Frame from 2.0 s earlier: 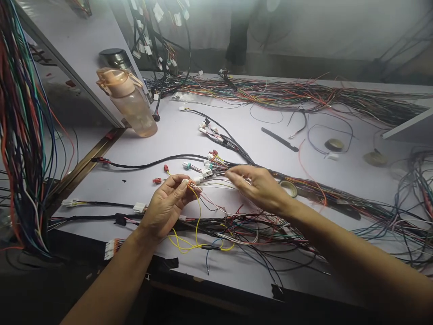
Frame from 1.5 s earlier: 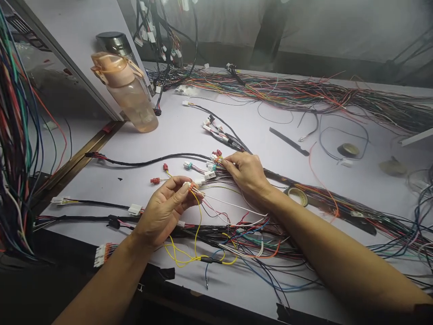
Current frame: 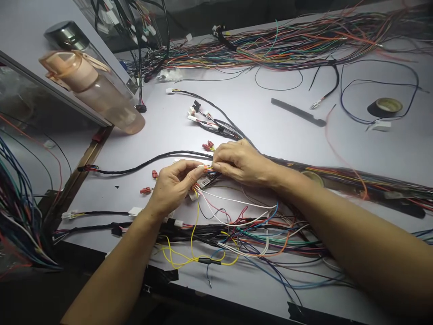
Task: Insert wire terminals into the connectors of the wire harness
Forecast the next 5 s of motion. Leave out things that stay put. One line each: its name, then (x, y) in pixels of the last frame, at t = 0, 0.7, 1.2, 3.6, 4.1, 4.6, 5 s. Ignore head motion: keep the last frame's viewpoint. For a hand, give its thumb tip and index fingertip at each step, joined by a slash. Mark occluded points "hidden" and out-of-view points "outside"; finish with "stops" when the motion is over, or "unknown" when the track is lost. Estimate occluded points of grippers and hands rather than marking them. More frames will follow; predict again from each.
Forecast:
wire harness with loose coloured wires and yellow loops: (220, 235) (218, 232) (218, 233) (232, 240) (233, 242) (235, 229) (233, 233)
branched black-taped wire harness: (260, 157) (252, 154) (253, 154) (261, 159) stops
right hand: (213, 165)/(214, 170) (213, 166)/(214, 167) (216, 159)/(217, 169) (244, 263)/(241, 221) (269, 297)/(262, 252) outside/(363, 303) outside

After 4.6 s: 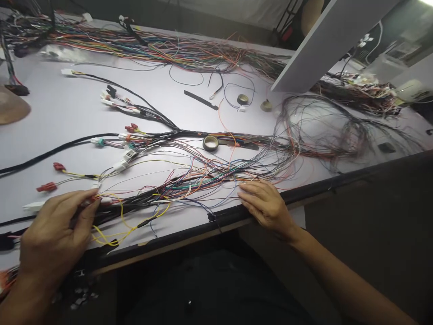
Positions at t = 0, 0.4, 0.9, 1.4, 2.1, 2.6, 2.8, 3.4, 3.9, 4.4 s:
left hand: (100, 206)/(98, 186) (99, 205)/(99, 190) (96, 207)/(100, 193) (144, 217)/(143, 196) (155, 192)/(164, 189) (151, 198)/(157, 185) (145, 205)/(153, 199) (148, 191)/(150, 187) (155, 208)/(158, 195) (163, 197)/(161, 190)
right hand: (247, 201)/(238, 195) (238, 216)/(227, 208) (207, 204)/(198, 198) (182, 195)/(188, 197) (181, 187)/(182, 186) (185, 194)/(194, 198) (184, 196)/(191, 200) (185, 197)/(193, 200) (182, 214)/(185, 215) (185, 202)/(193, 209)

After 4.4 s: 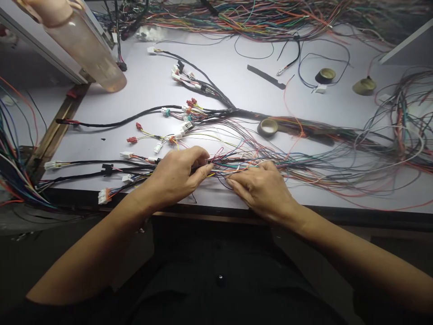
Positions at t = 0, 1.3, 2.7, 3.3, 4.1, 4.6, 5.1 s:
wire harness with loose coloured wires and yellow loops: (220, 168) (227, 168) stops
left hand: (212, 168)/(210, 162) (216, 170)/(220, 165) (219, 169)/(224, 157) (215, 169)/(219, 157) (213, 169)/(220, 160) (218, 165)/(223, 161) (217, 165)/(224, 163)
right hand: (230, 180)/(234, 189) (235, 178)/(237, 183) (233, 173)/(234, 178) (235, 174)/(233, 176) (247, 128)/(236, 126) (228, 166)/(231, 171) (226, 157)/(231, 161)

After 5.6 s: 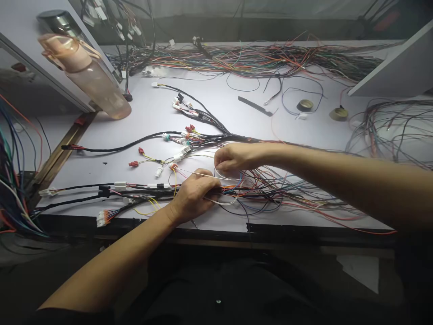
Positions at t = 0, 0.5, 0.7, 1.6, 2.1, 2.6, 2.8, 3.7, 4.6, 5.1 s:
wire harness with loose coloured wires and yellow loops: (225, 190) (218, 191) (217, 189) (203, 195) (185, 197) (184, 196) (185, 196) (189, 194) stops
left hand: (216, 190)/(221, 190) (204, 186)/(206, 178) (211, 163)/(208, 170) (201, 169)/(199, 169) (172, 165)/(175, 165) (172, 165)/(171, 175) (172, 165)/(172, 176) (170, 176)/(171, 171) (174, 176)/(174, 167) (174, 179)/(174, 170)
right hand: (219, 168)/(220, 173) (212, 154)/(209, 156) (210, 154)/(203, 154) (198, 161)/(198, 163) (178, 167)/(184, 179) (180, 172)/(183, 179) (182, 171)/(182, 175) (188, 164)/(186, 169) (186, 170)/(184, 176) (184, 173)/(182, 179)

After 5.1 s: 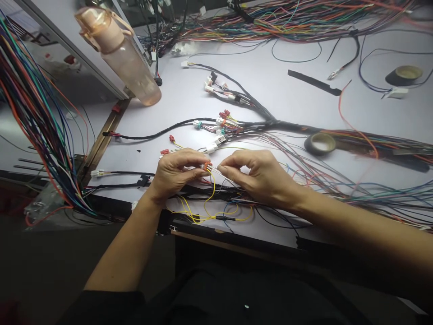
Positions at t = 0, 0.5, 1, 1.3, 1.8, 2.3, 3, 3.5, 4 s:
wire harness with loose coloured wires and yellow loops: (227, 194) (224, 194) (224, 195) (226, 193) (236, 194) stops
left hand: (209, 173)/(210, 162) (209, 175)/(210, 165) (209, 175)/(211, 166) (206, 168)/(209, 156) (206, 171)/(212, 160) (206, 178)/(206, 165) (208, 185)/(209, 172) (210, 183)/(208, 170) (215, 187)/(215, 173)
right hand: (224, 168)/(219, 175) (224, 171)/(222, 181) (223, 170)/(227, 181) (222, 159)/(223, 170) (225, 164)/(234, 175) (225, 161)/(226, 169) (228, 167)/(240, 172) (235, 170)/(238, 176) (231, 177)/(235, 186)

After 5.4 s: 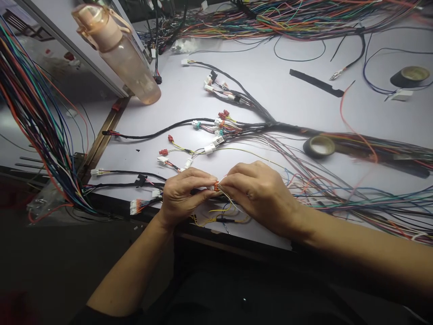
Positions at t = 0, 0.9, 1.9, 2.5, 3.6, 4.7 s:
wire harness with loose coloured wires and yellow loops: (227, 204) (227, 203) (227, 193) (228, 189) stops
left hand: (217, 193)/(220, 183) (213, 191)/(214, 180) (203, 164)/(206, 152) (200, 157)/(204, 137) (221, 128)/(223, 119) (215, 123)/(217, 119)
right hand: (224, 185)/(223, 189) (228, 185)/(225, 174) (218, 173)/(225, 181) (229, 124)/(228, 130) (231, 128)/(229, 129) (230, 119)/(229, 127)

